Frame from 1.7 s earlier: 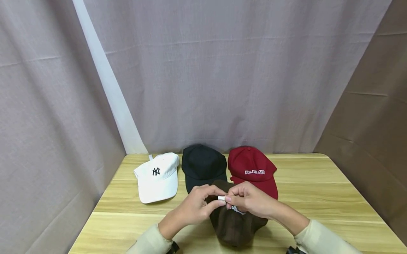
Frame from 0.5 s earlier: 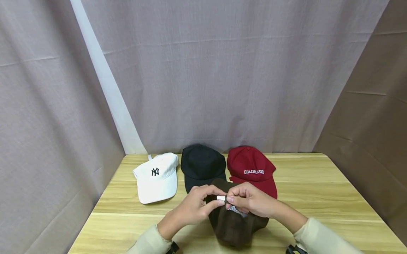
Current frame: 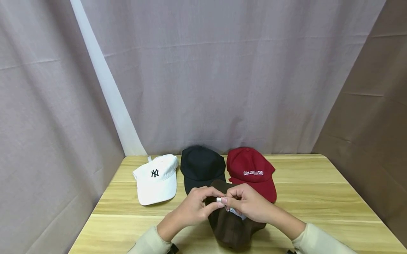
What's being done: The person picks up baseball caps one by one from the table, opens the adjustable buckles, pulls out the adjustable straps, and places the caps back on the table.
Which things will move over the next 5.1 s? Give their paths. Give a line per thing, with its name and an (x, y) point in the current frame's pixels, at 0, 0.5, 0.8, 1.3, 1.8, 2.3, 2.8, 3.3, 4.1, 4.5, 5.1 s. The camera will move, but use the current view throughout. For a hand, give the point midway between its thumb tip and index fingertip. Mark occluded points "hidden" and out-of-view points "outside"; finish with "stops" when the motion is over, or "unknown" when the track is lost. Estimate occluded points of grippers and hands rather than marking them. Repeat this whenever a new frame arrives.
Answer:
right hand: (232, 205) (232, 206) (232, 205) (233, 205) (236, 207) (235, 205) (233, 205) (233, 205) (233, 205) (235, 204) (244, 189)

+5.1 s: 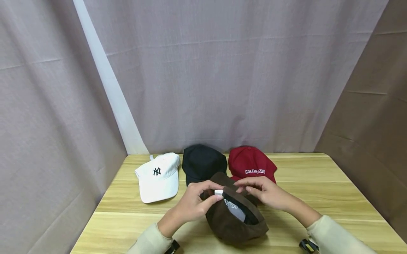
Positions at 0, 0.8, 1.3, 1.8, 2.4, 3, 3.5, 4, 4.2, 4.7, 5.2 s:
brown Colorado baseball cap: (235, 211) (233, 206) (229, 210) (240, 199) (284, 162) (301, 170) (296, 173) (293, 172) stops
left hand: (230, 192) (227, 188) (220, 182) (222, 181) (219, 183) (215, 182) (214, 183) (215, 183) (213, 185) (211, 187) (210, 189)
right hand: (246, 187) (250, 207) (250, 202) (271, 188) (315, 166) (333, 171) (328, 173) (307, 174) (307, 177) (304, 179) (303, 178)

